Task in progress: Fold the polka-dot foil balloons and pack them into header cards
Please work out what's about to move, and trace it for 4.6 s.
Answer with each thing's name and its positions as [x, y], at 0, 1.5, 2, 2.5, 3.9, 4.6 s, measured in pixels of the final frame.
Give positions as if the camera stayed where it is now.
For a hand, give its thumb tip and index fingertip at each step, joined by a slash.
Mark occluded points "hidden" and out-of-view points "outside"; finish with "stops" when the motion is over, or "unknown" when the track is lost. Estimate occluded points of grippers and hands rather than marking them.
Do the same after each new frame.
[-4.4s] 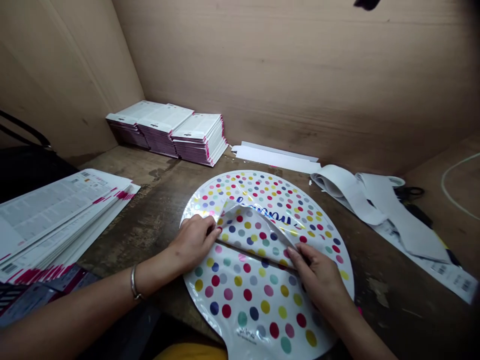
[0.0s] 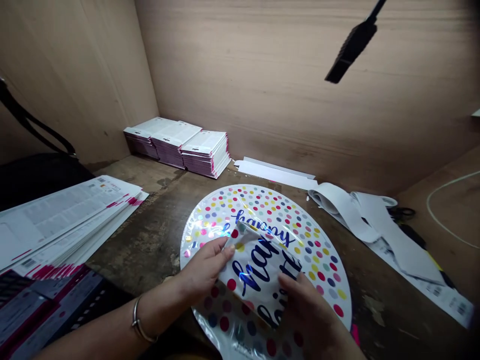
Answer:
polka-dot foil birthday balloon: [259, 272] hidden hidden [323, 250] [263, 276] [291, 293]
white printed header card: [64, 215] [50, 212] [38, 211] [226, 270] [231, 254] [248, 263]
left hand: [240, 247]/[245, 250] [50, 235]/[51, 224] [70, 223]/[83, 217] [228, 285]/[244, 267] [242, 316]/[255, 244] [244, 314]/[261, 244]

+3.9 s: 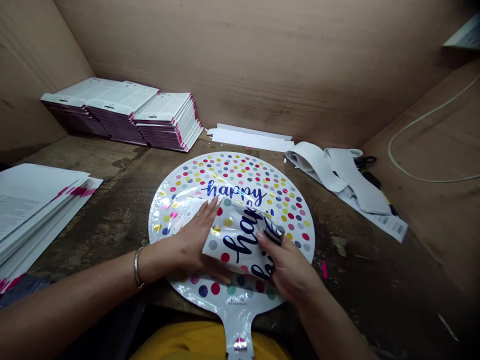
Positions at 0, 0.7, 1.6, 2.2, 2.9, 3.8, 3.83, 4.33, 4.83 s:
polka-dot foil birthday balloon: [241, 240] [268, 249] hidden hidden hidden hidden hidden hidden hidden
white printed header card: [197, 228] [215, 234] [225, 230] [222, 234] [215, 233] [213, 235] [213, 235] [210, 239] [217, 233]
left hand: [224, 280]/[232, 212] [225, 278]/[238, 211] [216, 253]/[231, 238] [214, 256]/[225, 236] [215, 256]/[224, 236] [215, 258]/[224, 236] [215, 258]/[224, 236] [214, 258]/[223, 236] [211, 254]/[219, 233]
right hand: [251, 229]/[248, 222] [276, 236]/[269, 234] [259, 256]/[249, 240] [232, 249]/[227, 252] [227, 255]/[218, 256] [224, 248]/[219, 254] [224, 248]/[219, 254] [258, 241]/[252, 235] [319, 301]/[314, 290]

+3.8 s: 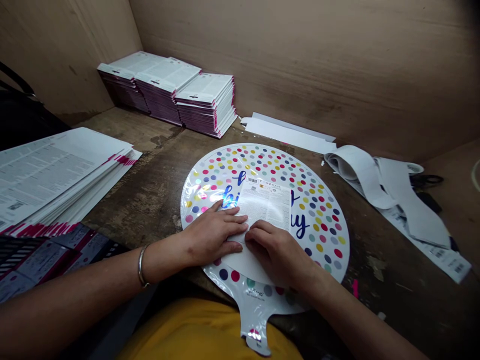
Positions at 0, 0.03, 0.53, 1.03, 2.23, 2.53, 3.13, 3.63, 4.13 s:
white printed header card: [260, 227] [260, 227] [258, 230] [256, 226] [262, 218] stops
left hand: [241, 248]/[251, 229] [241, 249]/[251, 229] [240, 248]/[251, 228] [237, 243]/[247, 225] [253, 260]/[252, 241] [253, 262]/[251, 241] [255, 261]/[251, 240] [254, 259]/[251, 239] [251, 266]/[252, 235]
right hand: [252, 241]/[246, 246] [252, 241]/[246, 246] [291, 242]/[284, 235] [354, 321]/[347, 308] [275, 268]/[273, 243] [281, 266]/[274, 241] [288, 274]/[275, 240] [300, 248]/[300, 233] [284, 241]/[281, 241]

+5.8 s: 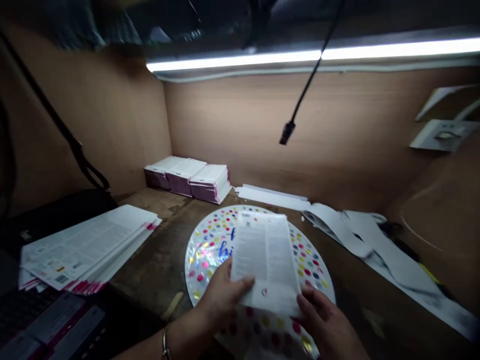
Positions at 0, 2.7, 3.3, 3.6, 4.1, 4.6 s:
polka-dot foil birthday balloon: [259, 275] [256, 270] [260, 268] [263, 264] [268, 257] [272, 256]
left hand: [258, 277]/[253, 262] [227, 219]/[234, 217] [233, 336]/[245, 331] [235, 325]/[247, 325] [243, 304]/[243, 307] [246, 304]/[240, 299]
right hand: [294, 291]/[288, 290] [291, 327]/[289, 314] [300, 344]/[293, 321] [301, 339]/[294, 318] [296, 328]/[291, 306] [297, 339]/[287, 311]

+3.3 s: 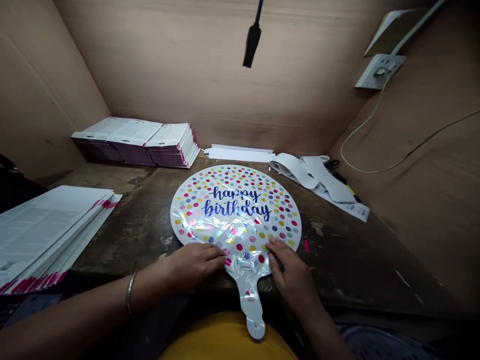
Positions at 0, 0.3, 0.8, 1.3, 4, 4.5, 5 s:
polka-dot foil birthday balloon: [236, 215] [239, 211] [243, 202] [246, 200] hidden hidden [329, 123]
left hand: [219, 268]/[229, 261] [220, 260]/[230, 257] [225, 244]/[225, 246] [227, 244]/[222, 242] [230, 214]/[226, 193] [226, 218]/[223, 196] [225, 215]/[222, 196]

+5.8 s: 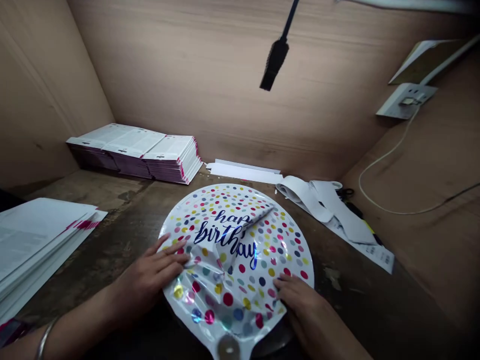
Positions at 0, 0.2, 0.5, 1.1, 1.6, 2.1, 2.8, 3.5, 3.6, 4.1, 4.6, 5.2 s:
polka-dot foil birthday balloon: [236, 255] [234, 255] [233, 246] [236, 224] [232, 227] [234, 226] [230, 222] [235, 227] [237, 225] [232, 223] [245, 260] [231, 278]
left hand: [173, 271]/[184, 268] [162, 279]/[178, 273] [169, 276]/[189, 272] [174, 226]/[177, 229] [176, 215]/[170, 223] [178, 214]/[171, 219] [227, 270]/[238, 246] [143, 241]/[137, 220] [173, 244]/[176, 224] [233, 259]/[235, 244] [221, 269]/[229, 259] [195, 270]/[208, 260]
right hand: [288, 308]/[270, 299] [304, 306]/[288, 295] [298, 301]/[278, 271] [292, 254]/[283, 260] [287, 234]/[290, 247] [289, 235]/[291, 245] [256, 283]/[255, 251] [260, 270]/[258, 247] [258, 271]/[256, 248] [291, 263]/[275, 250] [287, 314]/[268, 264] [272, 273]/[259, 261]

